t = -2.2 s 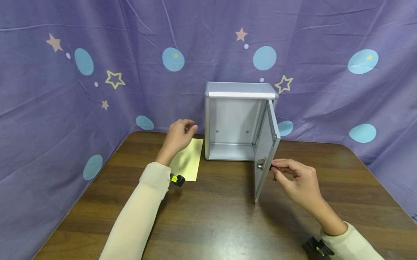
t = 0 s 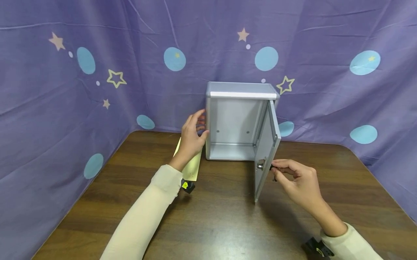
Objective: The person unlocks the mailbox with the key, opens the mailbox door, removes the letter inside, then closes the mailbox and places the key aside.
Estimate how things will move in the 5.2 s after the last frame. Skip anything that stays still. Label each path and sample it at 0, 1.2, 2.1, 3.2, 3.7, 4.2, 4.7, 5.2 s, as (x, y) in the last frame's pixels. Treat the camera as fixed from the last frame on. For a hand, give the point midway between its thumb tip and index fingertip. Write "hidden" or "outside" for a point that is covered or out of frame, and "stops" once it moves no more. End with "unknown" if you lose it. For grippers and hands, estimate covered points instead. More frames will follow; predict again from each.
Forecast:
grey mailbox door with red characters: (267, 149) (257, 148) (248, 143) (242, 136) (241, 132) (240, 130) stops
bunch of black-headed keys: (272, 169) (255, 166) (239, 158) (226, 148) (223, 143) (221, 139) stops
right hand: (269, 168) (252, 165) (235, 159) (222, 148) (218, 143) (216, 140) (215, 137) (214, 136)

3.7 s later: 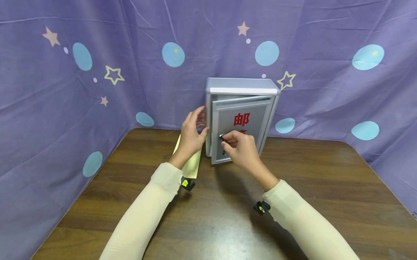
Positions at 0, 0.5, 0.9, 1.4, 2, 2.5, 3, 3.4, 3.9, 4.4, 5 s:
right hand: (218, 141) (216, 137) (215, 134) stops

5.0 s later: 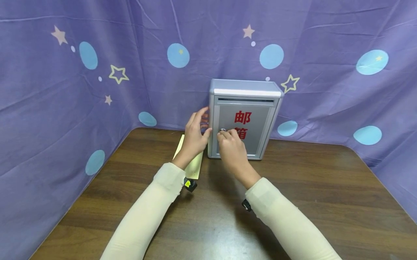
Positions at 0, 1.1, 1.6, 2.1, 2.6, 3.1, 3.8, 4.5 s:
bunch of black-headed keys: hidden (222, 134) (221, 134) (221, 136) (223, 147) (225, 157) (227, 166) hidden
right hand: (216, 137) (216, 137) (216, 138) (216, 140) (218, 145) (219, 152) (223, 160) unknown

